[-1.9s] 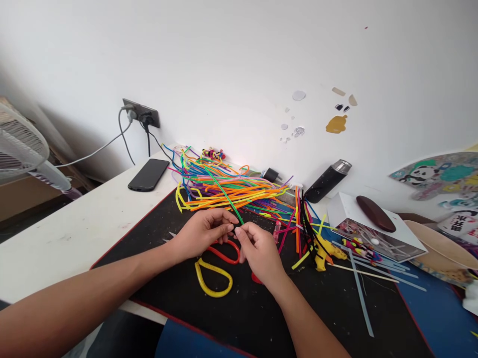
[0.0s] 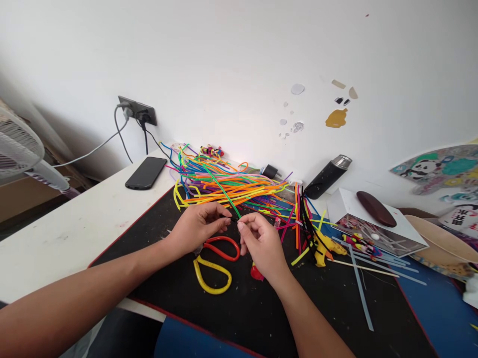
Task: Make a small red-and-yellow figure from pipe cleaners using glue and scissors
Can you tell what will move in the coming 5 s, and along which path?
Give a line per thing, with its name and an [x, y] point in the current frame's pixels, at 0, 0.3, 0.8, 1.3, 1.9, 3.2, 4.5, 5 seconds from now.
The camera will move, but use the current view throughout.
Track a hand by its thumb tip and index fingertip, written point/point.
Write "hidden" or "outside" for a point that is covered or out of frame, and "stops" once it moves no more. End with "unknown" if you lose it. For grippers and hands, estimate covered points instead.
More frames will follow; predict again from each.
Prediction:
red-and-yellow pipe cleaner figure: [256, 273] [256, 273] [256, 273] [256, 273] [256, 273] [256, 273] [264, 269] [250, 226]
left hand: [233, 221]/[229, 219] [232, 223]/[230, 222] [231, 225]/[231, 225] [232, 220]/[228, 220] [235, 226]/[230, 225] [225, 223]/[222, 227] [254, 279]/[265, 259] [242, 235]/[248, 218]
right hand: [239, 223]/[239, 226] [236, 225]/[237, 227] [236, 227]/[237, 231] [240, 224]/[242, 232] [237, 222]/[234, 225] [262, 207]/[261, 217] [266, 208]/[264, 218] [257, 211]/[254, 220]

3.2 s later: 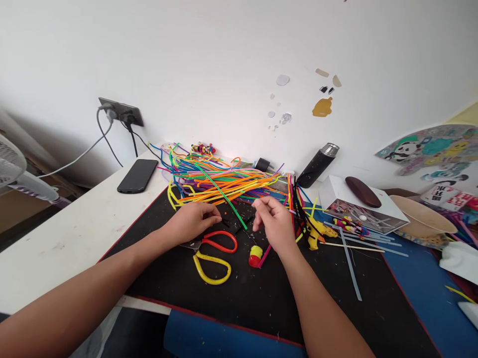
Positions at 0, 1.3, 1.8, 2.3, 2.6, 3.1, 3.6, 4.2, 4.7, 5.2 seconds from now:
red-and-yellow pipe cleaner figure: [255, 257] [262, 258] [245, 219] [238, 219] [237, 216] [234, 211] [238, 212] [236, 211] [237, 214] [233, 211]
left hand: [220, 218]/[218, 222] [252, 267]/[261, 248] [237, 228]/[242, 211] [235, 232]/[244, 207] [238, 225]/[237, 210] [235, 212]/[231, 206] [235, 214]/[234, 207] [233, 212]/[234, 207] [235, 216]/[235, 210] [231, 212]/[230, 208]
right hand: [254, 200]/[254, 209] [257, 200]/[257, 210] [249, 204]/[248, 213] [241, 208]/[239, 214] [240, 209]/[239, 212] [236, 213]/[232, 211] [234, 215]/[235, 216] [233, 216]/[232, 214] [231, 219]/[233, 219] [232, 215]/[230, 216]

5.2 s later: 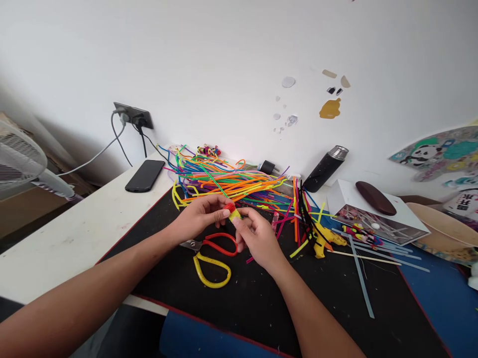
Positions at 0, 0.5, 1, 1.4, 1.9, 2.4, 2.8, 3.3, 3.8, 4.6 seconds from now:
red-and-yellow pipe cleaner figure: [233, 212] [234, 214] [229, 216] [232, 214] [231, 217] [230, 218] [230, 219] [230, 218] [228, 228] [234, 216]
left hand: [232, 213]/[232, 209] [230, 209]/[234, 209] [231, 209]/[226, 214] [231, 210]/[233, 213] [234, 214]/[233, 214] [235, 216]/[233, 218] [237, 216]/[232, 219] [232, 210]/[230, 217] [233, 214]/[228, 231] [239, 222]/[235, 228]
right hand: [233, 217]/[232, 218] [240, 211]/[238, 229] [233, 217]/[229, 224] [229, 219]/[230, 227] [231, 218]/[228, 225] [230, 219]/[229, 231] [229, 218]/[228, 233] [237, 213]/[233, 221] [229, 224]/[225, 220] [240, 212]/[236, 215]

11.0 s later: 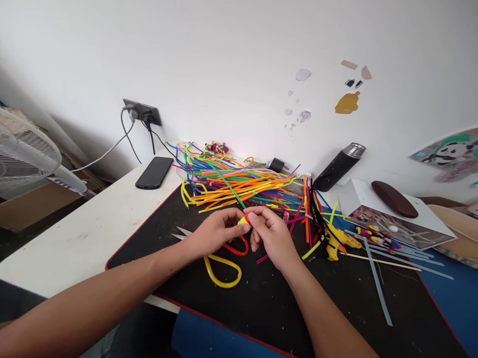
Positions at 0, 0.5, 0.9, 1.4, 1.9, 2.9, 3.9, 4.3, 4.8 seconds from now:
red-and-yellow pipe cleaner figure: [245, 221] [248, 219] [249, 220] [248, 220] [244, 211] [246, 216] [245, 213] stops
left hand: [255, 227]/[247, 228] [251, 218]/[249, 226] [249, 220]/[247, 226] [246, 219]/[250, 217] [241, 212]/[245, 202] [243, 217]/[249, 206] [242, 220]/[246, 205] stops
right hand: [249, 212]/[245, 214] [251, 211]/[247, 213] [252, 212]/[244, 212] [256, 209]/[245, 209] [252, 211]/[250, 214] [255, 210]/[255, 221] [251, 212]/[250, 217] stops

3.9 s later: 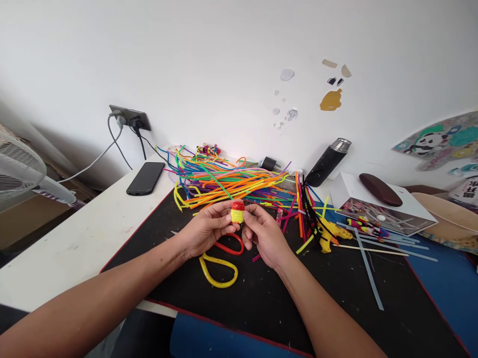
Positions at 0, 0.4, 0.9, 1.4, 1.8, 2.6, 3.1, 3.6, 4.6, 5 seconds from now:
left hand: [235, 220]/[238, 205] [235, 219]/[238, 204] [235, 218]/[238, 202] [234, 218]/[235, 204] [234, 218]/[235, 203] [238, 221]/[243, 209] [241, 223]/[243, 208] [242, 225]/[242, 211] [241, 223]/[244, 210] [244, 226]/[245, 211]

